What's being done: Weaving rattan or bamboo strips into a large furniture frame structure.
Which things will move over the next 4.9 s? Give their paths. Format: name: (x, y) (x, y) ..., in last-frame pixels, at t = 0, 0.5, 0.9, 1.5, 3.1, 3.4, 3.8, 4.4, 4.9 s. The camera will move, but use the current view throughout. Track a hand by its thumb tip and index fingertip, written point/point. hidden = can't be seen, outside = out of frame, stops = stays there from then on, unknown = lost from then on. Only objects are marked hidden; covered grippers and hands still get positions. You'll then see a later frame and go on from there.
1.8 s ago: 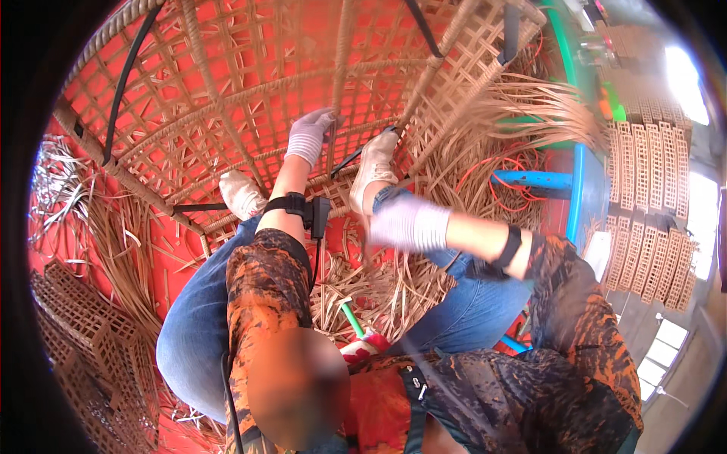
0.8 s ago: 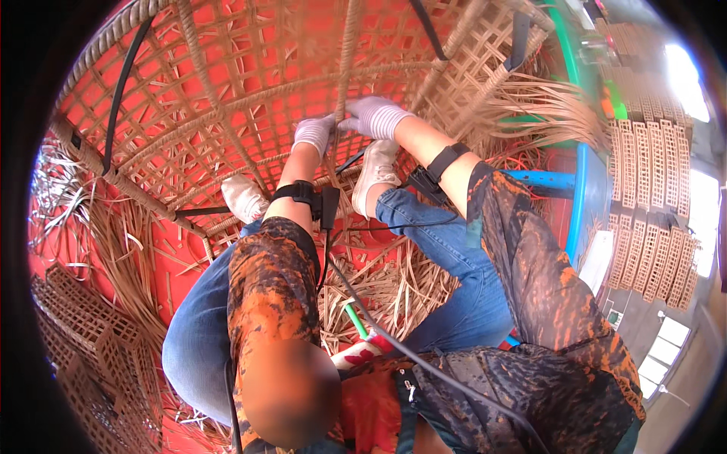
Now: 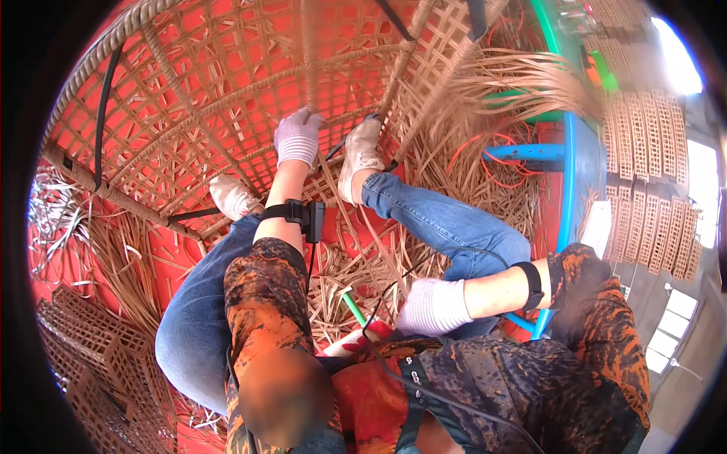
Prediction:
large woven rattan furniture frame: (261, 85) (260, 82) (252, 88) (258, 92) (262, 100) (258, 99) (262, 99) (263, 95) (269, 93)
long tan rattan strip: (361, 216) (362, 144) (341, 173) (347, 198) (334, 206) (332, 225) (330, 206) (317, 164) (347, 211)
left hand: (325, 111)/(319, 109) (304, 104)/(303, 104) (308, 107)/(302, 114) (294, 128)/(295, 123) (321, 129)/(314, 125) (314, 128)/(311, 125) (304, 123)/(307, 122) (316, 122)/(311, 126) (323, 130)/(316, 123)
right hand: (416, 324)/(418, 318) (346, 93)/(334, 86) (325, 111)/(320, 109) (378, 252)/(377, 248) (370, 269)/(367, 266) (374, 280)/(375, 273) (344, 125)/(340, 122) (333, 126)/(332, 124) (369, 271)/(370, 269)

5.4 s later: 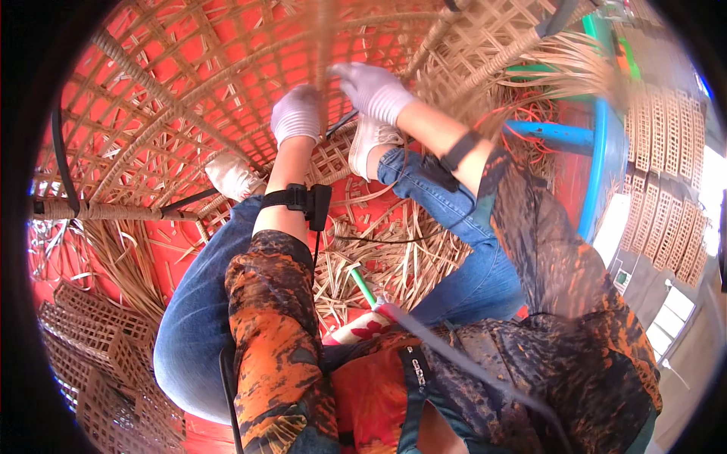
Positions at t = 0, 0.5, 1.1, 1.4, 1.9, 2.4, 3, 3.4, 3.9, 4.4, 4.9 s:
large woven rattan furniture frame: (256, 61) (255, 61) (247, 85) (272, 112) (246, 198) (238, 45) (259, 29) (280, 30) (277, 30) (268, 32) (278, 28)
long tan rattan strip: (335, 153) (365, 188) (426, 181) (463, 343) (492, 307) (390, 199) (333, 74) (333, 75) (335, 81) (316, 130) (324, 127)
left hand: (315, 94)/(314, 89) (311, 91)/(301, 92) (369, 154)/(346, 154) (382, 225)/(401, 237) (403, 293)/(415, 290) (419, 259)/(418, 253) (306, 69)/(305, 58) (304, 48)/(306, 52) (324, 58)/(318, 52) (316, 69)/(310, 61) (321, 68)/(317, 56)
right hand: (346, 79)/(339, 72) (326, 94)/(321, 88) (416, 286)/(419, 277) (515, 405)/(519, 386) (651, 336)/(644, 308) (329, 93)/(335, 101) (344, 83)/(339, 89) (354, 86)/(353, 92) (347, 114)/(347, 107) (321, 113)/(320, 111) (326, 67)/(322, 71)

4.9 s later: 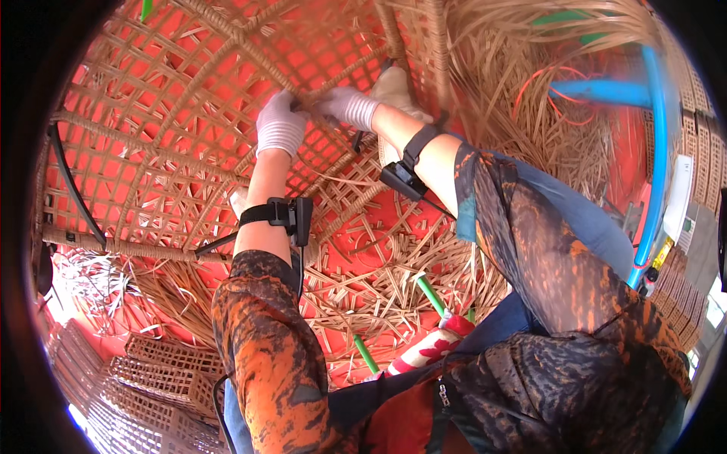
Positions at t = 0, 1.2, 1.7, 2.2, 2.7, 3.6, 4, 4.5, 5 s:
large woven rattan furniture frame: (233, 91) (232, 102) (243, 101) (245, 108) (266, 94) (235, 120) (247, 115) (245, 124) (252, 138)
long tan rattan strip: (335, 178) (313, 121) (321, 196) (370, 189) (394, 158) (365, 159) (382, 173) (389, 184) (369, 174)
left hand: (304, 113)/(295, 99) (306, 109)/(296, 101) (327, 122)/(309, 113) (319, 124)/(310, 113) (334, 105)/(325, 100) (317, 126)/(305, 122) (311, 125)/(302, 119) (321, 158)/(314, 134) (338, 146)/(329, 130)
right hand: (311, 108)/(310, 112) (327, 112)/(335, 107) (342, 290)/(340, 284) (339, 111)/(339, 105) (338, 107)/(336, 106) (335, 107)/(328, 101) (315, 128)/(313, 119) (322, 130)/(326, 124) (331, 141)/(336, 128)

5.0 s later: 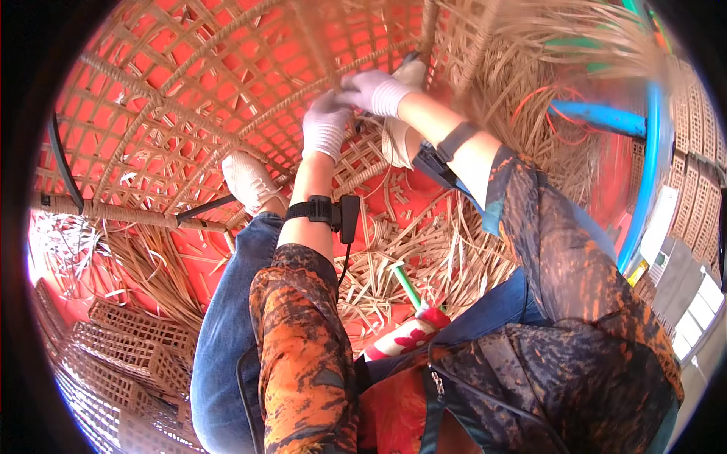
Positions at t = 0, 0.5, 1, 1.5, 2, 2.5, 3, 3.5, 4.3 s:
large woven rattan furniture frame: (261, 82) (263, 89) (270, 101) (261, 106) (267, 103) (272, 104) stops
long tan rattan strip: (369, 142) (372, 210) (351, 149) (344, 179) (385, 191) (376, 175) (402, 193) (397, 199) (378, 147)
left hand: (343, 109)/(336, 93) (330, 117)/(325, 106) (324, 109)/(327, 119) (337, 118)/(328, 114) (329, 109)/(328, 115) (331, 124)/(328, 117) (323, 120)/(322, 116) (314, 120)/(313, 116) (327, 124)/(324, 116)
right hand: (339, 101)/(343, 92) (410, 325)/(409, 316) (329, 111)/(322, 109) (385, 232)/(386, 227) (334, 111)/(324, 108) (384, 255)/(387, 247) (333, 118)/(323, 115) (329, 124)/(324, 118) (349, 117)/(341, 112)

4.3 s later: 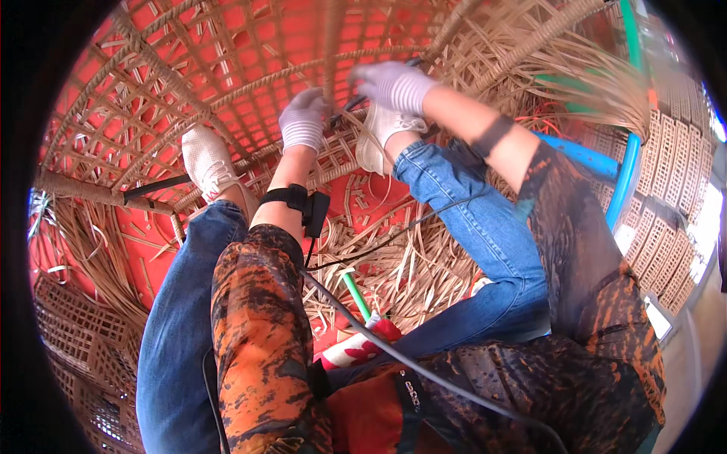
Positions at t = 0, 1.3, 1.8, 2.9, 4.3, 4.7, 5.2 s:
large woven rattan furniture frame: (267, 70) (272, 77) (274, 75) (265, 83) (276, 83) stops
long tan rattan strip: (373, 138) (368, 184) (347, 144) (351, 147) (343, 139) (359, 135) (364, 141)
left hand: (323, 101)/(322, 91) (324, 99)/(328, 100) (347, 107)/(329, 102) (335, 119)/(319, 112) (333, 119)/(321, 114) (325, 116)/(328, 113) (327, 112)/(327, 118)
right hand: (357, 97)/(347, 90) (341, 95)/(333, 94) (366, 173)/(370, 168) (356, 223)/(360, 217) (358, 158)/(362, 154) (348, 121)/(344, 114) (337, 118)/(338, 108)

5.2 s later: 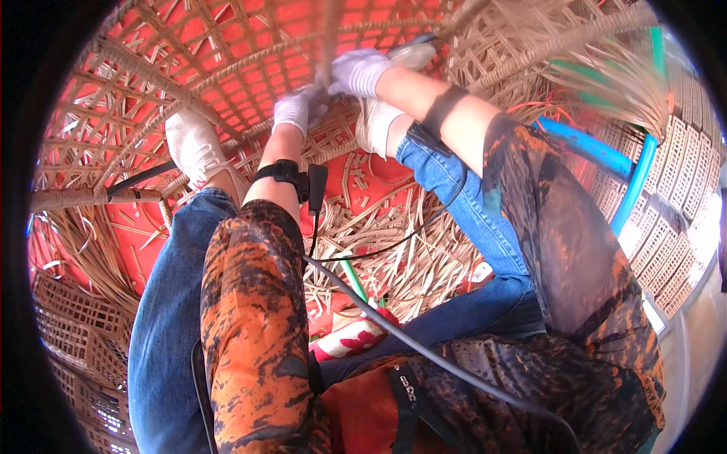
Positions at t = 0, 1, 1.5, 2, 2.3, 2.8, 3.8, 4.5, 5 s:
large woven rattan furniture frame: (264, 57) (261, 55) (265, 55) (258, 55) outside hidden hidden hidden hidden
long tan rattan strip: (361, 119) (322, 149) (325, 103) (313, 107) hidden hidden hidden hidden hidden
left hand: (319, 86)/(319, 93) (329, 96)/(321, 91) (307, 93)/(302, 96) (300, 91)/(287, 103) (283, 101)/(274, 111) unknown
right hand: (329, 93)/(331, 81) (338, 192)/(340, 189) (337, 84)/(323, 74) (327, 93)/(326, 87) (334, 107)/(342, 107) (500, 300)/(484, 271) (369, 393)/(358, 360) (388, 388)/(380, 360) (428, 415)/(416, 388)

